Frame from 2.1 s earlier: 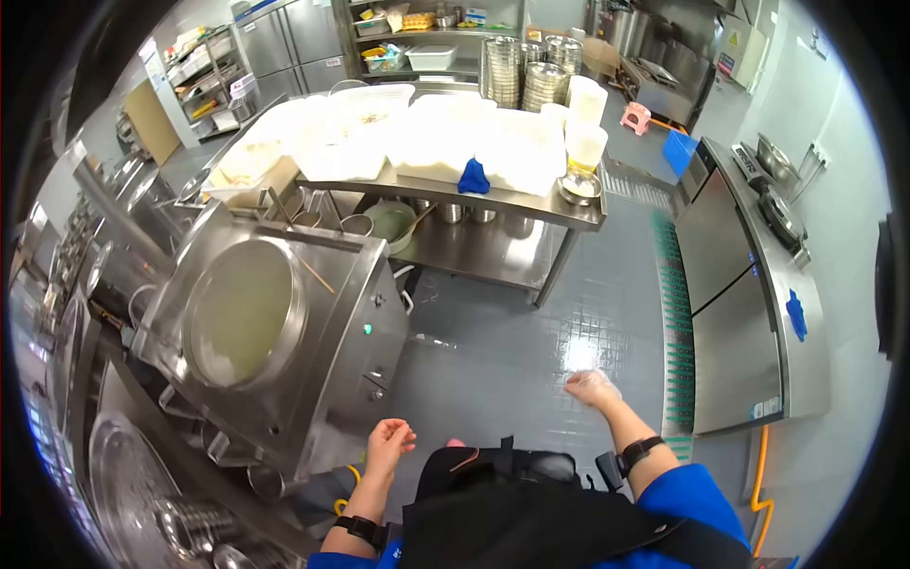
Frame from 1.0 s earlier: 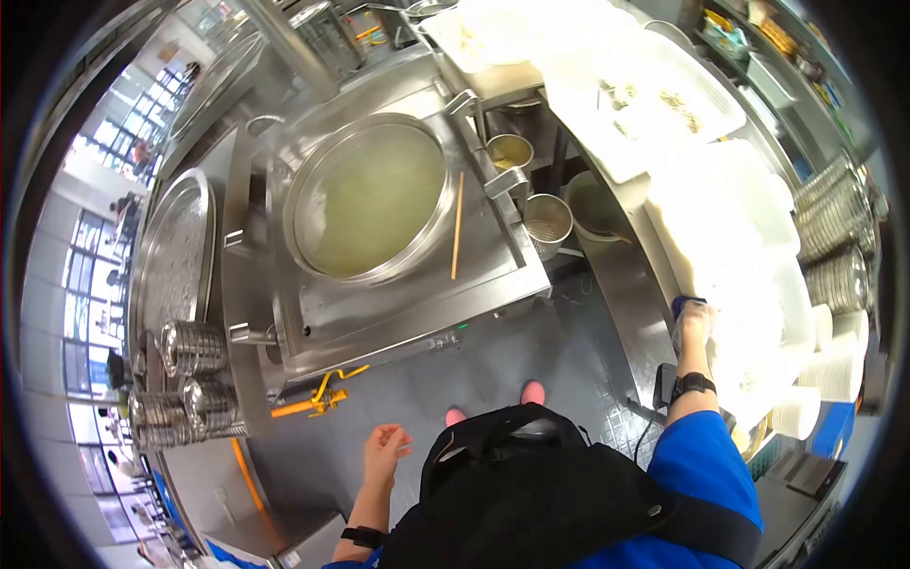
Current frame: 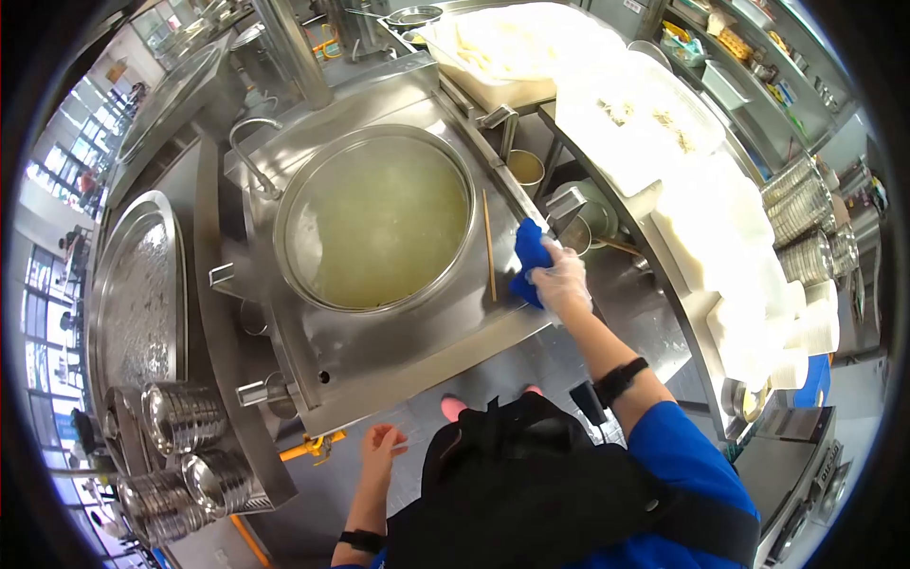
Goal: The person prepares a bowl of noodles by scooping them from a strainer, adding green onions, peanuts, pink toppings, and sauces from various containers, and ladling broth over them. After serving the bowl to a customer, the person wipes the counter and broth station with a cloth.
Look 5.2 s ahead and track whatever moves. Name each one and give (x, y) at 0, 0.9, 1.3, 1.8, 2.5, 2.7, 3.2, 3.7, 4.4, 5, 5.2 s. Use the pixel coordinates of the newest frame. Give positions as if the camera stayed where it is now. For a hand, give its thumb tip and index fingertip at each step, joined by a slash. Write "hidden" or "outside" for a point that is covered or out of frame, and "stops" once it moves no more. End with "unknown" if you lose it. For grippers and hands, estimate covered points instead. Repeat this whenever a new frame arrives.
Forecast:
blue cloth: (530, 260) (481, 173) (496, 262) (391, 317) (257, 329) (250, 318) (307, 382) (456, 305) (694, 359) (601, 337) (554, 366)
left hand: (393, 428)/(392, 427) (392, 445)/(392, 446) (387, 436)/(388, 436) (371, 455)/(371, 453) (360, 517)/(362, 517) (366, 529)/(368, 529) (345, 496)/(346, 494) (355, 462)/(355, 459) (440, 406)/(440, 405) (489, 505)/(485, 502) (493, 557)/(492, 554)
right hand: (538, 276)/(546, 248) (494, 206)/(493, 192) (536, 270)/(521, 259) (454, 329)/(441, 304) (301, 337)/(290, 314) (287, 323)/(281, 307) (372, 370)/(351, 377) (517, 296)/(501, 292) (692, 328)/(675, 331) (587, 310)/(581, 286) (552, 328)/(533, 298)

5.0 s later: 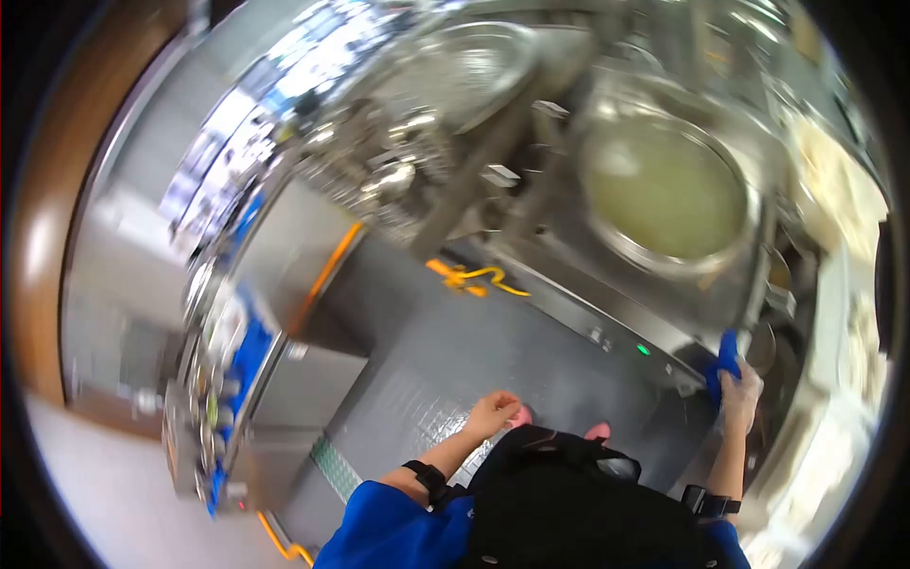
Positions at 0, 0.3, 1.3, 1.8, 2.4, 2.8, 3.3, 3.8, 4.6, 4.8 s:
blue cloth: (724, 366) (691, 353) (463, 368) (514, 430) (715, 527) (743, 485) (760, 497) hidden hidden hidden
left hand: (517, 404)/(516, 403) (456, 438)/(457, 437) (383, 411)/(393, 411) (513, 414)/(547, 415) (642, 468)/(658, 474) (549, 456)/(574, 458) (481, 453)/(506, 452) (415, 449)/(437, 445) (368, 443)/(374, 442) (369, 454)/(375, 453)
right hand: (721, 379)/(734, 362) (691, 368)/(704, 334) (469, 339)/(474, 341) (506, 453)/(514, 415) (740, 524)/(732, 518) (745, 497)/(747, 493) (744, 495)/(743, 498) (744, 481)/(746, 486) (537, 394)/(540, 397) (488, 366)/(489, 368)

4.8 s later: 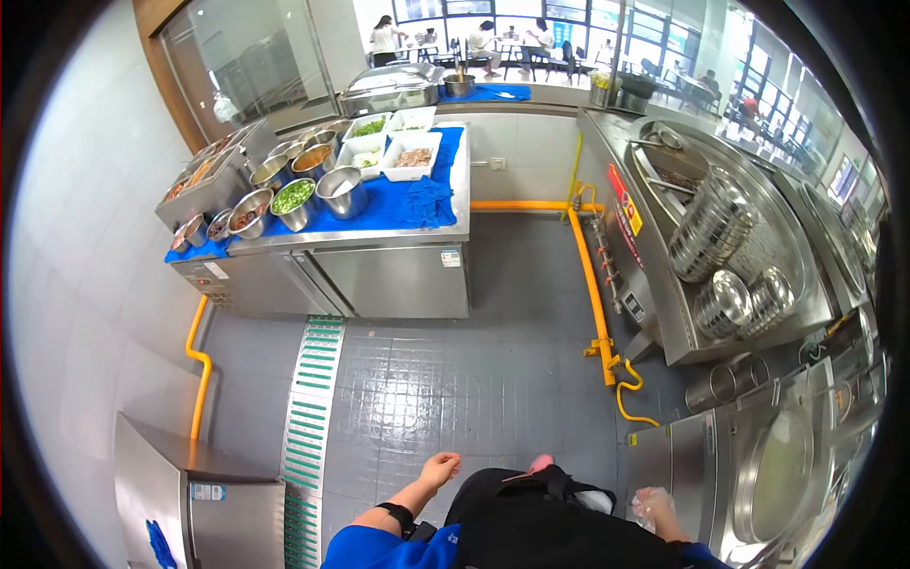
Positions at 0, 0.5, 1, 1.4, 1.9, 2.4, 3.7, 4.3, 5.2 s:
left hand: (459, 458)/(459, 458) (423, 447)/(422, 450) (417, 461)/(418, 467) (353, 409)/(354, 413) (323, 315)/(329, 315) (336, 258)/(339, 259) (296, 261)/(303, 272) (286, 324)/(295, 340) (260, 268)/(266, 274)
right hand: (641, 492)/(640, 494) (617, 413)/(616, 417) (569, 312)/(569, 312) (526, 325)/(526, 328) (440, 275)/(449, 280) (403, 236)/(411, 239) (387, 232)/(388, 242) (399, 235)/(397, 245) (363, 222)/(365, 227)

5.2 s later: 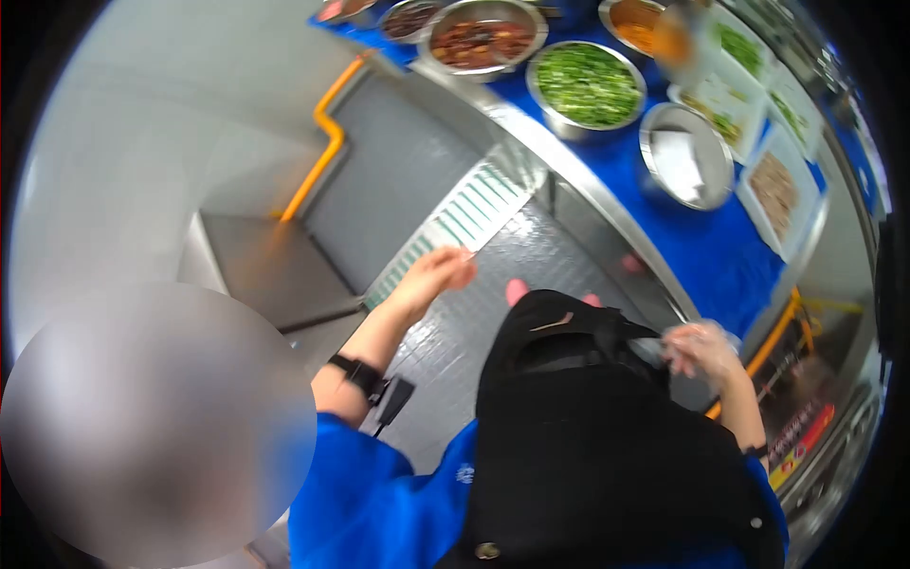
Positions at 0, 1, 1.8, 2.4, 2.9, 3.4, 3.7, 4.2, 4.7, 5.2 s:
left hand: (464, 260)/(471, 257) (81, 327)/(100, 368) (392, 232)/(402, 256) (557, 274)/(555, 273) (566, 274)/(564, 274) (516, 208)/(517, 211) (482, 182)/(485, 186) (461, 148)/(463, 153) (466, 164)/(470, 166) (465, 164)/(469, 166)
right hand: (674, 343)/(669, 343) (668, 326)/(667, 336) (670, 376)/(669, 379) (693, 364)/(688, 371) (725, 317)/(720, 316) (676, 127)/(671, 109) (634, 84)/(632, 71) (574, 49)/(571, 44) (588, 61)/(580, 54) (588, 94)/(573, 75)

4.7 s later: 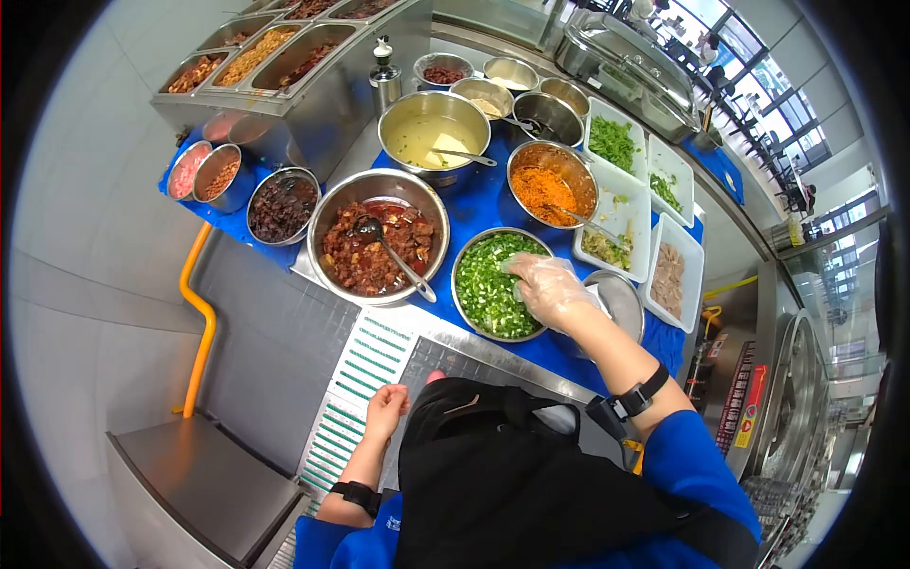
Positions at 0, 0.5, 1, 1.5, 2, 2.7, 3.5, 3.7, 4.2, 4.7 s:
small steel ladle: (397, 257) (397, 257) (397, 257) (397, 257) (393, 249) (389, 201) (358, 237) (365, 262) (383, 238) (405, 262)
left hand: (402, 391)/(405, 390) (401, 391)/(403, 388) (402, 366)/(404, 366) (393, 354)/(397, 356) (337, 317)/(333, 312) (336, 291)/(332, 286) (337, 293)/(330, 285) (337, 288)/(330, 283) (337, 293)/(328, 283) (328, 312)/(332, 319)
right hand: (524, 282)/(510, 268) (528, 317)/(507, 295) (542, 308)/(534, 277) (527, 324)/(522, 308) (429, 276)/(420, 264) (400, 219)/(398, 200) (373, 248)/(374, 228) (388, 270)/(388, 259) (404, 258)/(409, 238) (501, 291)/(505, 270)

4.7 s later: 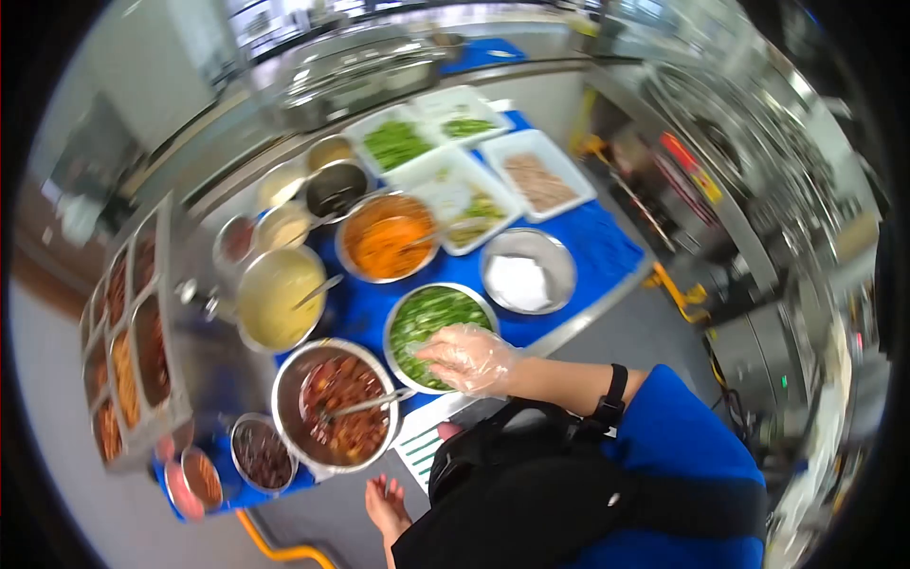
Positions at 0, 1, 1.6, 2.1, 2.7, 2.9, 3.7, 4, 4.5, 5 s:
blue cloth: (607, 248) (620, 231) (475, 546) outside (190, 395) (175, 387) (140, 430) (157, 423) (125, 457) (106, 472)
left hand: (367, 482)/(375, 480) (525, 451)/(527, 451) (482, 567)/(472, 549) outside outside outside (185, 540)/(189, 536) (179, 534)/(184, 530) (177, 541)/(181, 537) outside/(195, 566)
right hand: (438, 370)/(425, 356) (641, 235)/(630, 224) (505, 568)/(465, 560) outside (180, 420)/(169, 386) (176, 405)/(147, 389) (135, 451)/(124, 430) (154, 441)/(138, 425) (128, 475)/(111, 462) (105, 485)/(98, 477)

